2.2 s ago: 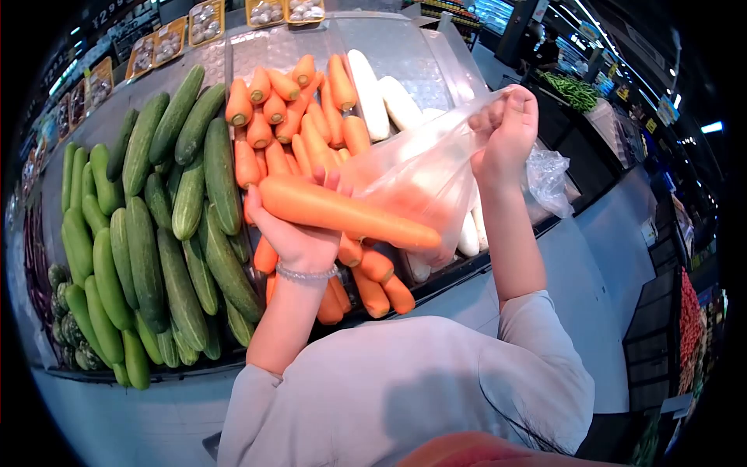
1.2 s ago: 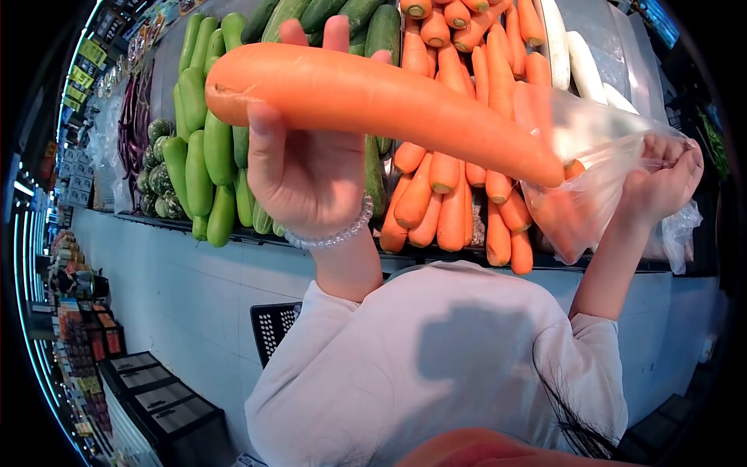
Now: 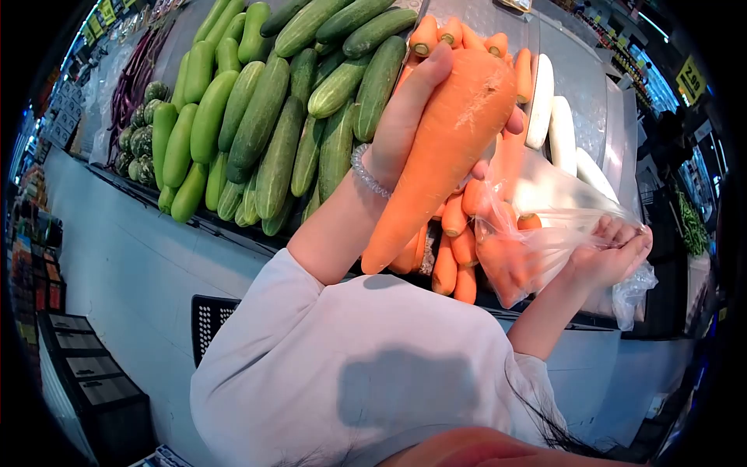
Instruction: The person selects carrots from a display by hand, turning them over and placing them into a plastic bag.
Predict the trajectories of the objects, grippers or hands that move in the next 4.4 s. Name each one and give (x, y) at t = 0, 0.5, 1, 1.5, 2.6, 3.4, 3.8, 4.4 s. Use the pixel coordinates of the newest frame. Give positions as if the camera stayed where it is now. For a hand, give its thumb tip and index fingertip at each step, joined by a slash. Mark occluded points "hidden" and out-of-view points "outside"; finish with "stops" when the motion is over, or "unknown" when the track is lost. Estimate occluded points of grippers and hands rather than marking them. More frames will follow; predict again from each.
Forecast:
clear plastic bag: (543, 222) (568, 226) (573, 216) (558, 217) (549, 236) (550, 244) (546, 242) (531, 237)
cracked carrot: (444, 146) (431, 28) outside (472, 22) hidden hidden hidden hidden
thick carrot: (481, 125) (481, 125) (481, 125) (481, 125) (481, 125) (529, 188) (534, 209) (390, 179)
left hand: (427, 39)/(501, 73) outside/(450, 1) outside (468, 24)/(488, 22) (448, 174)/(460, 137) (526, 242)/(553, 219) (526, 264)/(533, 203) (360, 116)/(445, 99)
right hand: (650, 234)/(641, 226) (644, 243)/(637, 232) (636, 243)/(629, 232) (634, 244)/(628, 232) (622, 255)/(615, 241) (620, 260)/(612, 250) (617, 260)/(608, 248) (614, 261)/(603, 250)

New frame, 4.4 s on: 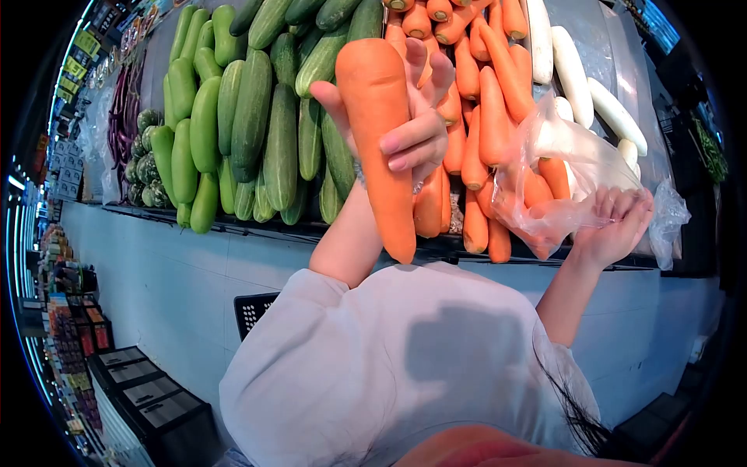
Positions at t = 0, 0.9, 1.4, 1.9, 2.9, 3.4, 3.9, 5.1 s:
clear plastic bag: (558, 181) (559, 183) (562, 185) (574, 191) (573, 189) (567, 185) (569, 187) (568, 195)
thick carrot: (383, 146) (401, 128) (474, 58) outside (513, 17) (513, 17) (513, 17) hidden
long curved carrot: (453, 19) (453, 19) (453, 19) (453, 19) (453, 19) (453, 19) (457, 21) (470, 113)
left hand: (330, 87)/(421, 44) (346, 60)/(396, 48) (497, 28)/outside outside (479, 177)/(509, 130) (446, 112)/(457, 92) (457, 43)/(463, 22) (315, 83)/(387, 40)
right hand: (650, 202)/(637, 189) (645, 207)/(633, 200) (648, 218)/(639, 205) (650, 242)/(640, 234) (644, 236)/(635, 226) (636, 226)/(627, 216) (635, 227)/(628, 217) (643, 218)/(633, 205)

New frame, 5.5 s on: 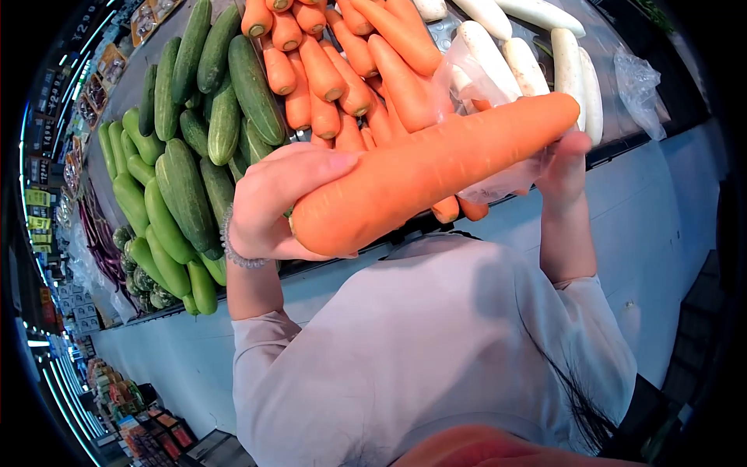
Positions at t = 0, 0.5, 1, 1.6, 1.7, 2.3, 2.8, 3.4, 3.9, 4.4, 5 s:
clear plastic bag: (490, 111) (475, 123) (479, 124) (485, 130) (483, 128) (482, 128) (471, 135) (475, 138) (487, 129) (486, 133) (490, 126)
long curved carrot: (432, 167) (413, 144) (338, 66) (348, 70) stops
large carrot: (403, 82) (403, 82) (403, 82) (403, 82) (398, 78) (315, 102) (390, 176) (362, 150) (316, 62) (347, 36) (358, 49)
left hand: (357, 241)/(350, 165) (348, 201)/(350, 130) (347, 91)/(350, 65) (410, 122)/(432, 106) (417, 122)/(435, 110) (228, 193)/(218, 134) (364, 246)/(290, 160) (309, 183)/(299, 136) (341, 67)/(320, 53) (383, 54)/(380, 31) (408, 162)/(422, 132)
right hand: (580, 149)/(504, 128) (498, 155)/(494, 114) (526, 124)/(521, 107) (533, 134)/(525, 121) (532, 134)/(524, 120) (522, 137)/(515, 109) (505, 189)/(501, 105) (517, 141)/(514, 94) (561, 120)/(544, 98) (552, 126)/(539, 108) (565, 130)/(553, 116)

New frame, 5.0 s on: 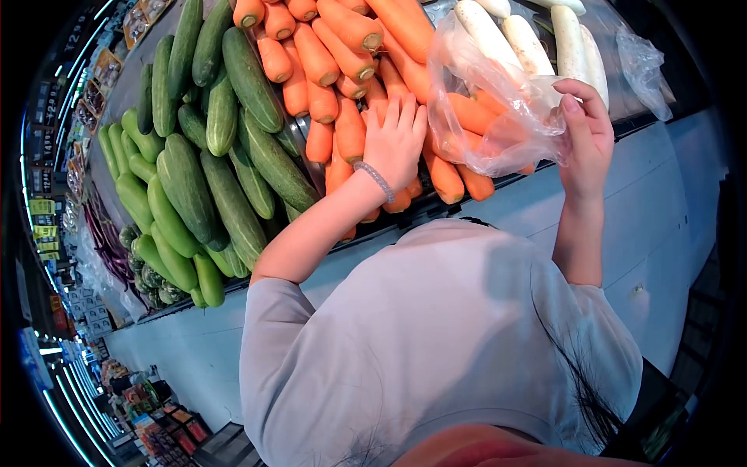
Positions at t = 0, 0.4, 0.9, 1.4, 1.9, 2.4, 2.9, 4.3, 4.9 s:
clear plastic bag: (490, 99) (490, 104) (493, 100) (499, 102) (482, 105) (464, 100) (460, 101) (463, 105) (463, 108)
tapered carrot: (394, 88) (374, 103) (331, 159) (422, 155) hidden hidden hidden hidden hidden
slender carrot: hidden hidden hidden hidden hidden (339, 173) (280, 202) (357, 155) (357, 155)
left hand: (409, 142)/(422, 111) (396, 119)/(376, 87) (287, 229)/(251, 134) (378, 171)/(427, 152) (438, 76)/(443, 54) (360, 201)/(326, 176) (248, 252)/(243, 225) (356, 240)/(333, 208) (275, 96)/(260, 62)
right hand: (569, 101)/(556, 87) (557, 91)/(546, 79) (603, 93)/(592, 75) (608, 109)/(598, 91) (593, 74)/(578, 55) (571, 64)/(558, 51) (555, 54)/(541, 42) (557, 65)/(544, 54) (555, 73)/(542, 61)

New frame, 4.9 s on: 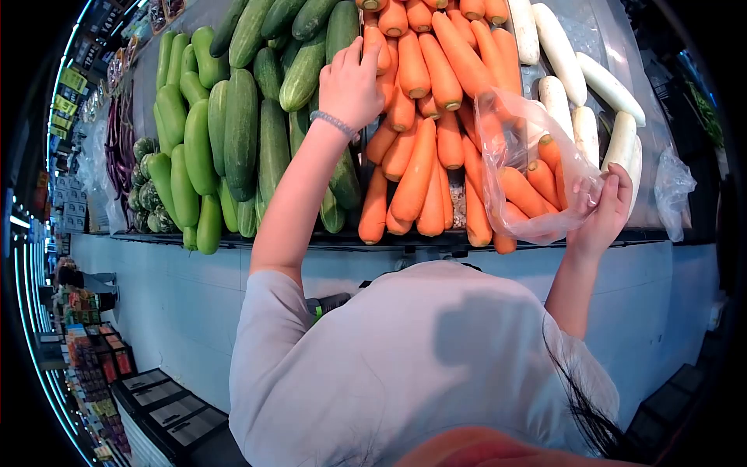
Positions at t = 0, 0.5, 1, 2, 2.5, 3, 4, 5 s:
clear plastic bag: (535, 173) (542, 178) (534, 173) (536, 174) (544, 179) (535, 167) (550, 184) (562, 183)
slim carrot: (376, 47) (375, 42) (372, 144) (371, 169) stops
stout carrot: hidden outside outside outside outside (371, 98) (490, 151) hidden
left hand: (373, 83)/(376, 47) (381, 68)/(388, 55) (363, 196)/(380, 182) (367, 41)/(370, 1) (368, 5)/outside (269, 188)/(318, 133) (482, 161)/(472, 121) (507, 138)/(498, 122)
right hand: (613, 176)/(608, 163) (624, 202)/(620, 189) (616, 186)/(610, 172) (613, 195)/(609, 182) (618, 211)/(614, 200) (611, 162)/(590, 149) (626, 183)/(631, 160) (621, 209)/(622, 182)

